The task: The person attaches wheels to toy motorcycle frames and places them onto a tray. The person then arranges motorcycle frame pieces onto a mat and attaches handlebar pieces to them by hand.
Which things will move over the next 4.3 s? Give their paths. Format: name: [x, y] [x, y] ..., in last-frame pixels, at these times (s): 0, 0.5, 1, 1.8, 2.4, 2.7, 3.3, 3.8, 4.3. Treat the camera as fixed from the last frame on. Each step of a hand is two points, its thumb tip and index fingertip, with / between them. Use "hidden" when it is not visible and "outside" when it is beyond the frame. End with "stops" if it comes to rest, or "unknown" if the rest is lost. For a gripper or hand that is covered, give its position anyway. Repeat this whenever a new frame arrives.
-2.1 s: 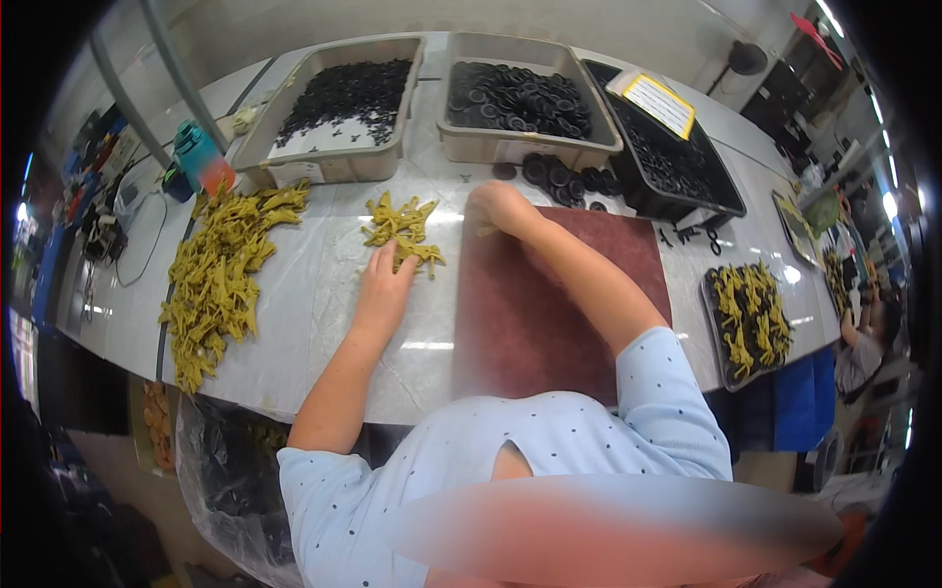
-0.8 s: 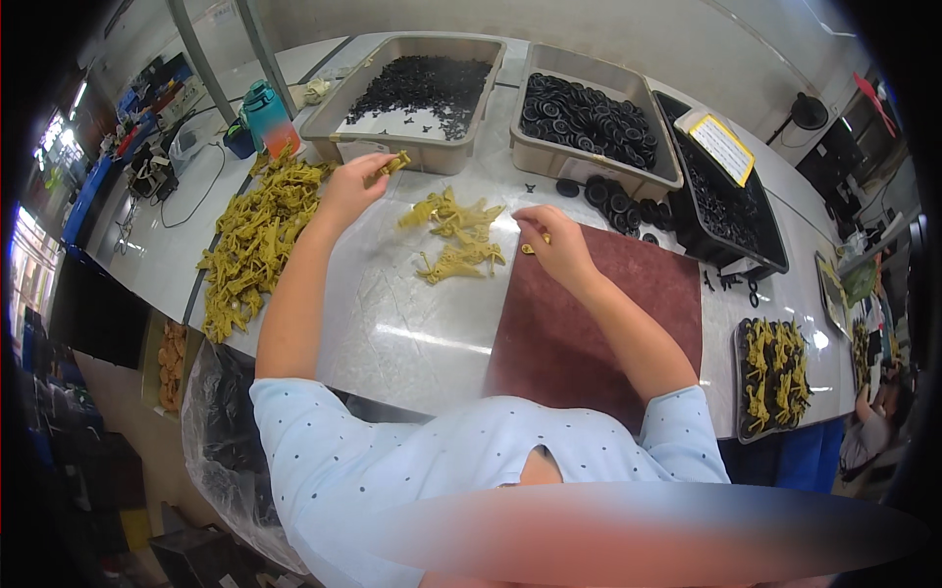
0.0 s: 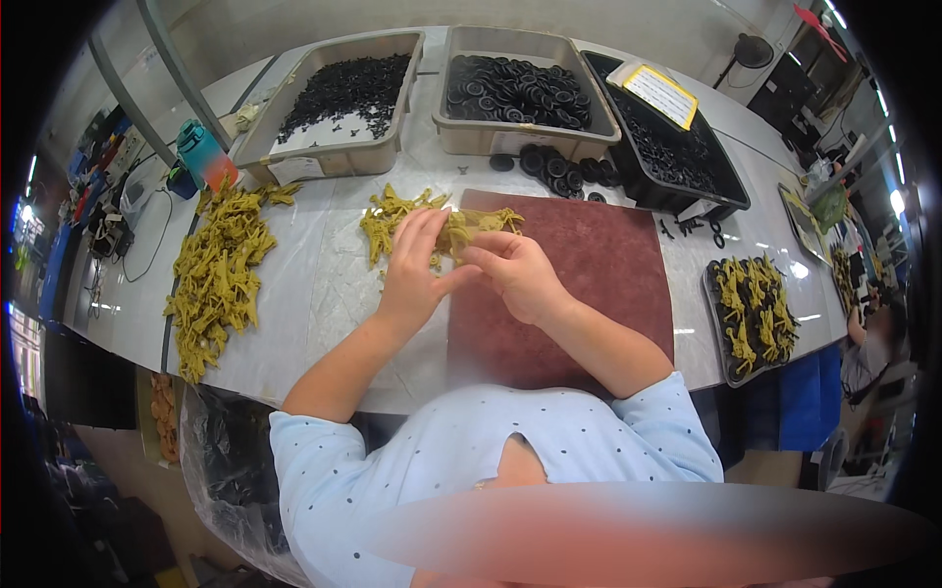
yellow motorcycle frame half: [459, 234] [477, 263] [569, 225] stops
yellow motorcycle frame half: hidden hidden hidden hidden [495, 301] [487, 304] [519, 270] [628, 228] [635, 230]
yellow motorcycle frame half: [446, 238] [458, 265] [423, 276] [415, 279] [415, 279] [415, 279] hidden hidden hidden
yellow motorcycle frame half: hidden hidden hidden hidden [488, 293] [481, 296] [442, 256] [413, 243] hidden
left hand: [473, 265]/[442, 209] [475, 289]/[441, 238] [440, 308]/[422, 262] [391, 232]/[367, 200] [464, 284]/[486, 258] [499, 353]/[505, 265] [457, 270]/[448, 238] [411, 255]/[393, 231] [366, 259]/[349, 237]
right hand: [471, 251]/[461, 242] [493, 280]/[487, 274] [590, 227]/[585, 231] [585, 224]/[590, 209] [494, 312]/[487, 309] [487, 326]/[479, 328] [545, 289]/[534, 286] [647, 235]/[642, 236] [654, 236]/[656, 236]

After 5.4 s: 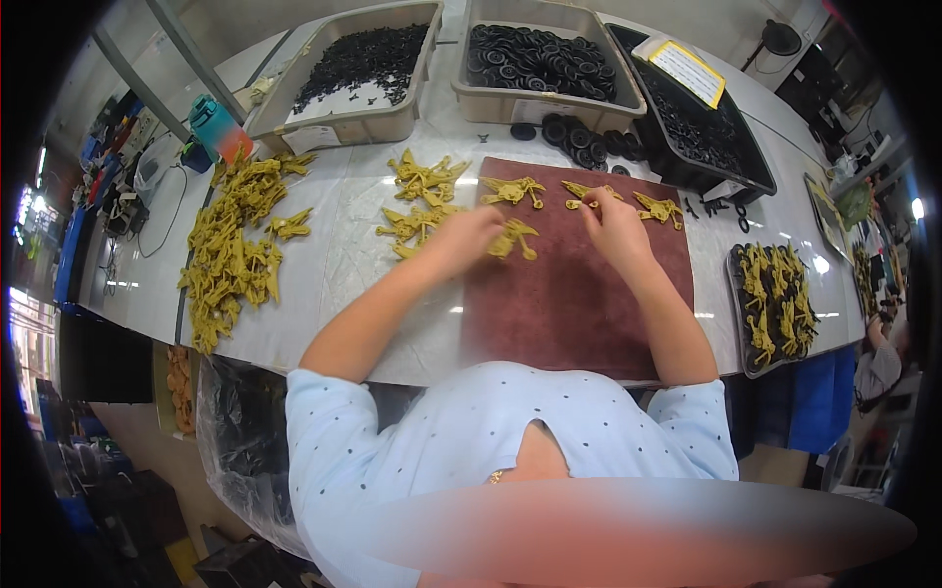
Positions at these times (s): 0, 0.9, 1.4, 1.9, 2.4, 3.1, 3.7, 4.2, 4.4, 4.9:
yellow motorcycle frame half: [290, 225] [396, 216] [466, 215] [504, 260] [576, 228] [599, 247] stops
yellow motorcycle frame half: hidden hidden [283, 271] [283, 271] [283, 271] [283, 271] [307, 251] [496, 286] [522, 291] [595, 264]
yellow motorcycle frame half: hidden hidden [437, 226] [497, 260] [423, 205] [413, 231] [408, 227] hidden hidden hidden
yellow motorcycle frame half: hidden hidden hidden hidden hidden hidden hidden [467, 294] [497, 295] [391, 232]
left hand: [499, 230]/[496, 221] [302, 221]/[296, 211] [452, 242]/[429, 202] [509, 295]/[515, 232] [438, 215]/[437, 187] [403, 234]/[385, 223] [308, 259]/[303, 246] [478, 298]/[487, 266] [525, 311]/[529, 260] [421, 234]/[420, 201]
right hand: [587, 207]/[592, 201] [718, 483]/[714, 467] [529, 221]/[506, 208] [517, 277]/[505, 278] [596, 252]/[587, 250] [620, 257]/[635, 249] [578, 248]/[581, 234] [513, 283]/[497, 289] [519, 292]/[513, 303] [610, 280]/[607, 279]

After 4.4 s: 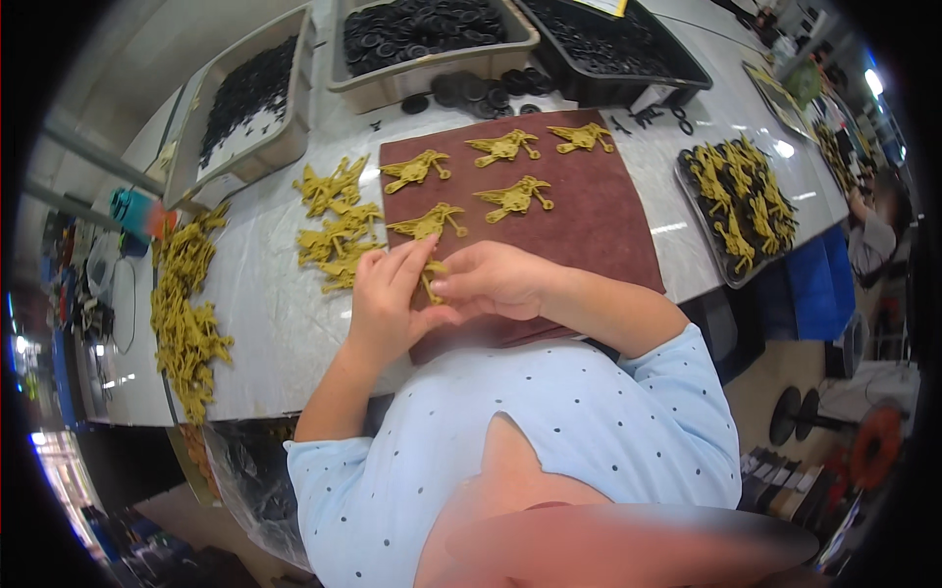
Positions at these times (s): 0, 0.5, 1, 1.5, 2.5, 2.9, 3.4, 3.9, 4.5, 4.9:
yellow motorcycle frame half: [433, 278] [510, 221] [596, 182] stops
yellow motorcycle frame half: hidden hidden hidden hidden hidden hidden hidden [204, 215] [411, 295] [410, 308]
yellow motorcycle frame half: [427, 282] [301, 259] [324, 246] [305, 257] stops
yellow motorcycle frame half: hidden hidden hidden hidden hidden hidden hidden [219, 209] [418, 291] [415, 328]
left hand: [449, 294]/[433, 241] [309, 260]/[305, 224] [327, 248]/[311, 218] [370, 372]/[381, 352] outside outside [199, 219]/[196, 209] [182, 222]/[183, 209] [417, 310]/[399, 232] [431, 325]/[376, 233]
right hand: [435, 277]/[435, 290] [533, 232]/[530, 232] [623, 181]/[635, 183] [593, 212]/[601, 204] [722, 536]/[702, 533] [754, 524]/[738, 528] [602, 424]/[585, 415] [481, 285]/[476, 287] [419, 304]/[414, 290] [439, 295]/[427, 272]

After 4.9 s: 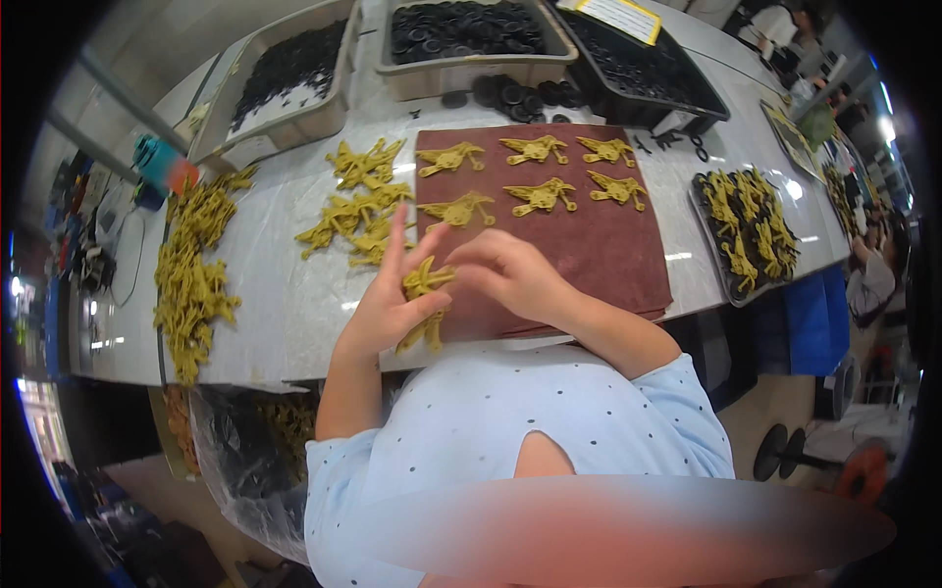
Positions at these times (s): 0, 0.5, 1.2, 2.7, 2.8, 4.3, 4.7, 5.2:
yellow motorcycle frame half: [427, 287] [429, 288] [422, 323] [452, 278] stops
yellow motorcycle frame half: hidden hidden hidden hidden hidden [467, 283] [552, 249] [548, 269]
yellow motorcycle frame half: [422, 316] [410, 284] [404, 321] [312, 277] [312, 277] [312, 277] hidden hidden
yellow motorcycle frame half: hidden hidden hidden hidden hidden [448, 267] [305, 241] hidden
left hand: [451, 299]/[403, 210] [441, 306]/[437, 249] [411, 331]/[405, 287] [241, 186]/[241, 185] [240, 185]/[240, 185] [474, 309]/[466, 257] [339, 255]/[313, 223] [267, 234]/[256, 221]
right hand: [460, 273]/[450, 250] [436, 278]/[432, 302] [436, 324]/[434, 331] [510, 275]/[512, 252] [511, 273]/[513, 251] [480, 296]/[471, 292] [590, 245]/[579, 253] [577, 266]/[592, 235]

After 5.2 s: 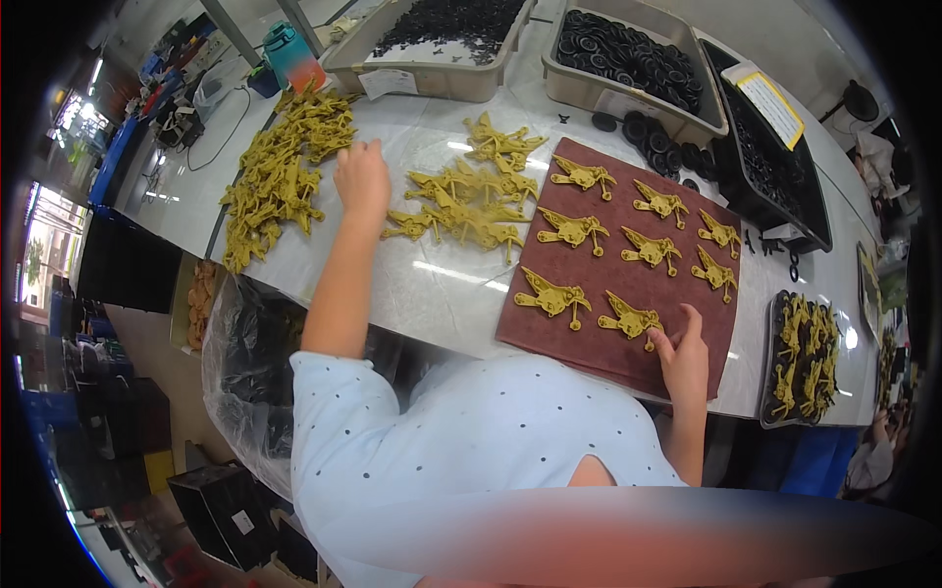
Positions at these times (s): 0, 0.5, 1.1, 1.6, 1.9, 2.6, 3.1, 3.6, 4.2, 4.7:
yellow motorcycle frame half: hidden [348, 126] [590, 325] [699, 339] [690, 336] [693, 346] stops
yellow motorcycle frame half: [333, 132] [361, 137] [380, 137] [380, 137] hidden hidden hidden hidden hidden hidden
left hand: [385, 162]/[379, 145] [336, 117]/[333, 113] [542, 300]/[552, 307] [400, 147]/[408, 134] [369, 146]/[367, 133] [609, 333]/[638, 313] [634, 325]/[649, 305] [627, 321]/[647, 298] [626, 312]/[642, 297] [628, 303]/[643, 294]
right hand: [656, 331]/[681, 309] [668, 315]/[683, 300] [617, 308]/[582, 295] [713, 346]/[723, 328] [701, 349]/[714, 328] [739, 317]/[744, 304] [757, 239]/[763, 243] [780, 197]/[784, 194] [717, 140]/[715, 126] [747, 184]/[749, 161]

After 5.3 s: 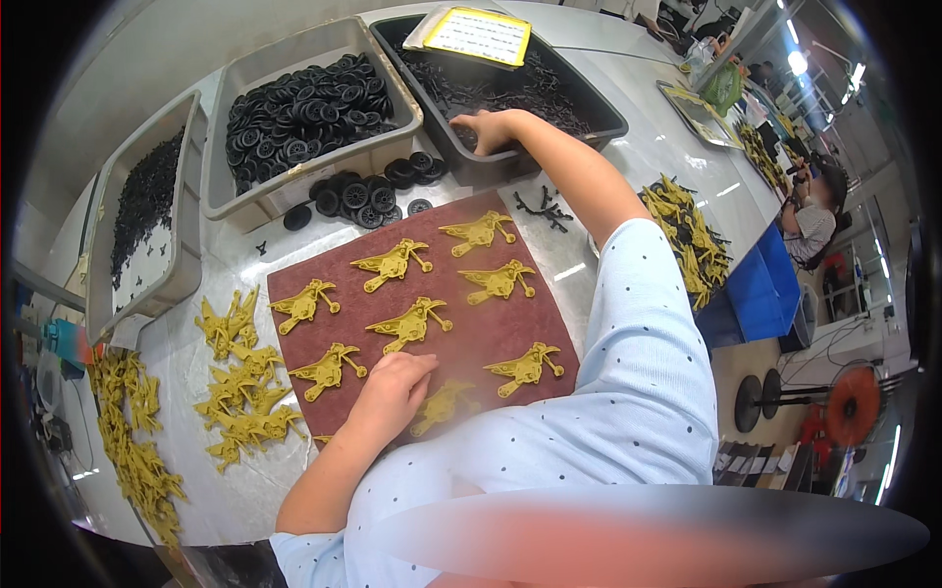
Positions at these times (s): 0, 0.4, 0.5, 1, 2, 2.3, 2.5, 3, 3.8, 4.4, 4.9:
handful of black handlebar pieces: [468, 135] [469, 133] [470, 129] [510, 82] [546, 191] [551, 204] stops
handful of black handlebar pieces: hidden hidden hidden hidden hidden hidden hidden hidden [479, 142] [477, 141] [514, 103]
right hand: [471, 168]/[447, 126] [474, 160]/[450, 123] [475, 155]/[452, 122] [505, 101]/[492, 71] [548, 212]/[543, 167] [551, 192]/[552, 156] [573, 118]/[577, 109] [486, 154]/[488, 132] [479, 168]/[459, 145] [477, 167]/[459, 143] [506, 121]/[502, 100]

